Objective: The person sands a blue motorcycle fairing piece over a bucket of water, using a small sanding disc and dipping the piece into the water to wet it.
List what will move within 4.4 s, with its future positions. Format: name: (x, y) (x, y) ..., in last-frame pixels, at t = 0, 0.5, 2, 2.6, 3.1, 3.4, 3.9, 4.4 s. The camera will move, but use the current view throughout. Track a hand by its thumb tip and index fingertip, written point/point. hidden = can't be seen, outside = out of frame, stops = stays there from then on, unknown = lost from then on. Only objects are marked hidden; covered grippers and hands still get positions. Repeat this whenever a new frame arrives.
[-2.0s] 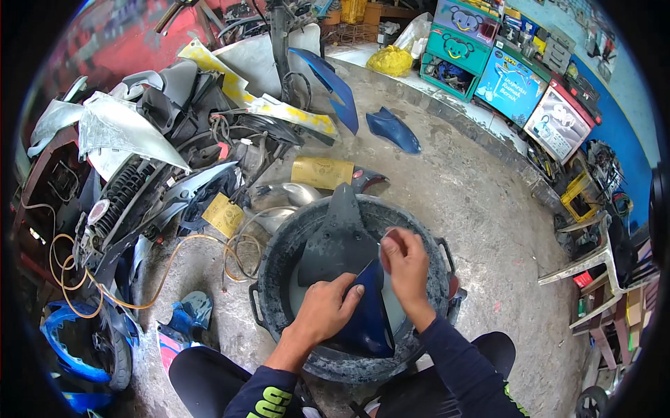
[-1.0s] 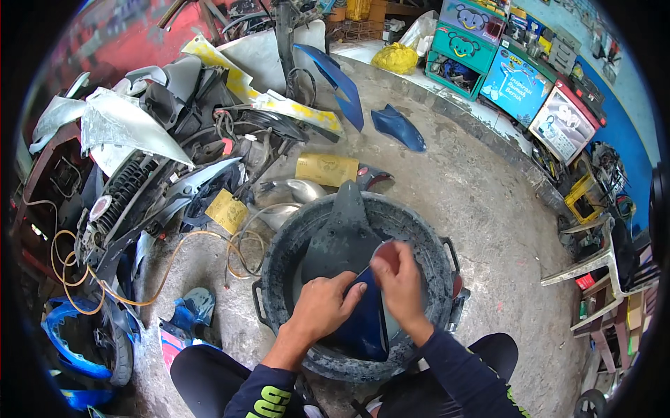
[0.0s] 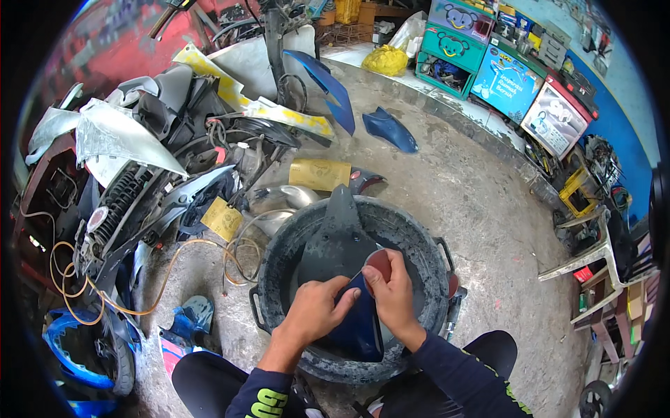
dark blue triangular fairing piece: (359, 323) (364, 318) (357, 322) (362, 313) (361, 315) (358, 312) (343, 299) (347, 302)
reddish-brown sanding disc: (378, 266) (395, 248) (377, 261) (400, 248) (387, 254) (396, 252) (376, 297) (362, 279)
left hand: (358, 294)/(349, 288) (359, 289)/(350, 287) (360, 292)/(349, 291) (359, 286)/(351, 281) (355, 286)/(347, 282) (356, 285)/(347, 284) (343, 291)/(335, 289) (346, 295)/(338, 292)
right hand: (365, 267)/(375, 256) (385, 245)/(389, 240) (366, 263)/(376, 251) (393, 242)/(393, 238) (363, 260)/(376, 251) (377, 251)/(385, 252) (370, 296)/(370, 294) (360, 280)/(357, 276)

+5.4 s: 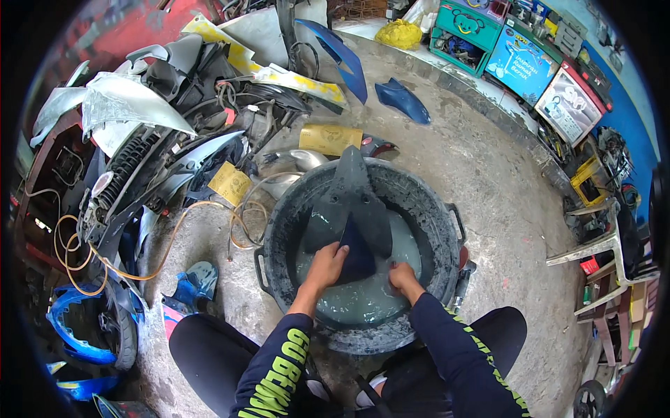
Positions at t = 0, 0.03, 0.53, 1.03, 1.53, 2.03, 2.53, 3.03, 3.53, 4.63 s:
reddish-brown sanding disc: (394, 272) (390, 275) (372, 228) (381, 232) (372, 243) (393, 224) (395, 224) (396, 224) (378, 229) (398, 216)
left hand: (348, 247)/(341, 253) (345, 246)/(340, 252) (354, 257)/(359, 237) (367, 274)/(366, 246) (369, 282)/(371, 248) (360, 283)/(361, 256) (356, 286)/(355, 257) (350, 286)/(350, 257) (347, 282)/(349, 254) (344, 279)/(346, 249)
right hand: (387, 272)/(386, 270) (385, 272)/(383, 271) (385, 232)/(375, 217) (381, 246)/(380, 225) (362, 255)/(364, 248) (386, 228)/(390, 226) (389, 225)/(392, 223) (382, 233)/(382, 233) (379, 233)/(380, 234) (395, 222)/(393, 220)

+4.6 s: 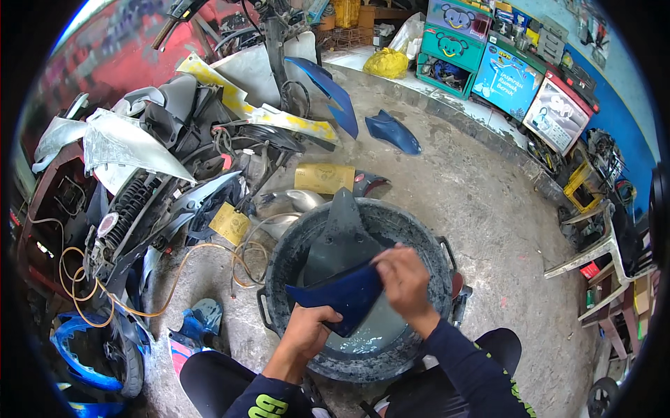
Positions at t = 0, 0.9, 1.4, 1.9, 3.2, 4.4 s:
left hand: (338, 317)/(340, 289) (334, 315)/(334, 289) (336, 315)/(334, 289) (335, 315)/(332, 290) (341, 316)/(338, 295) (326, 319)/(325, 295)
right hand: (383, 263)/(381, 261) (374, 266)/(371, 266) (370, 269)/(367, 265) (377, 264)/(373, 261) (371, 264)/(370, 263) (381, 263)/(378, 259)

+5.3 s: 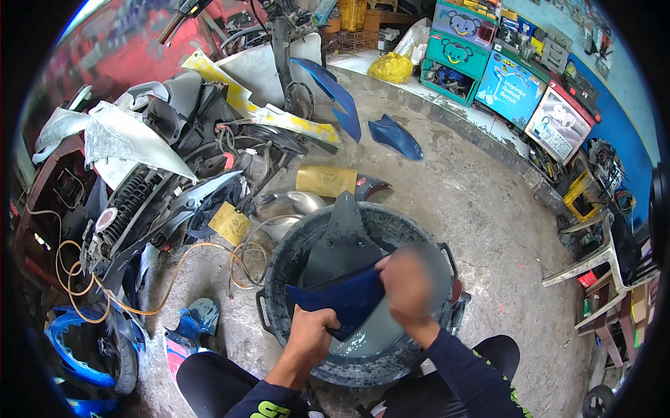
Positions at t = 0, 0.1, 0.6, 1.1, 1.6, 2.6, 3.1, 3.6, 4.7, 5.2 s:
reddish-brown sanding disc: hidden (385, 264) (384, 266) (376, 268) (385, 265) (406, 252) (352, 287) (360, 276) (383, 264) (350, 288)
left hand: (336, 323)/(333, 301) (335, 323)/(332, 299) (336, 321)/(334, 297) (335, 320)/(335, 293) (334, 320)/(335, 293) (326, 318)/(327, 289) (351, 320)/(346, 281) (359, 314)/(345, 281) (356, 309)/(342, 281) (359, 315)/(346, 281)
right hand: (384, 271)/(382, 267) (381, 271)/(380, 269) (377, 277)/(375, 274) (369, 278)/(366, 274) (378, 275)/(374, 274) (407, 246)/(398, 248) (349, 296)/(348, 284) (359, 285)/(356, 278) (386, 257)/(378, 252) (361, 296)/(348, 283)

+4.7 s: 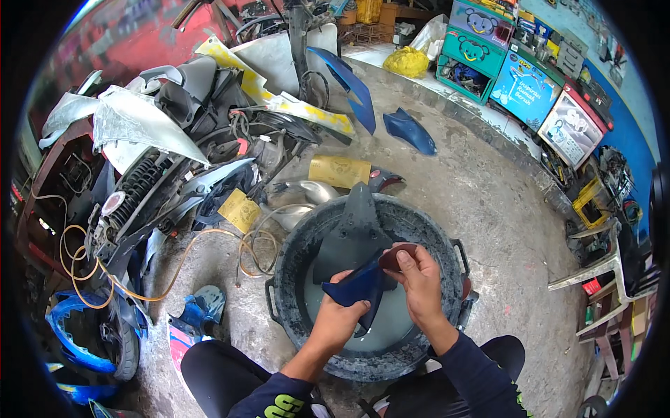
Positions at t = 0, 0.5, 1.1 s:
dark blue triangular fairing piece: (360, 285) (349, 295) (349, 302)
reddish-brown sanding disc: (398, 258) (364, 281) (367, 278)
left hand: (368, 303)/(354, 274) (371, 309)/(359, 273) (376, 312)/(368, 271)
right hand: (402, 251)/(393, 246) (374, 290)/(363, 276) (365, 295)/(362, 286)

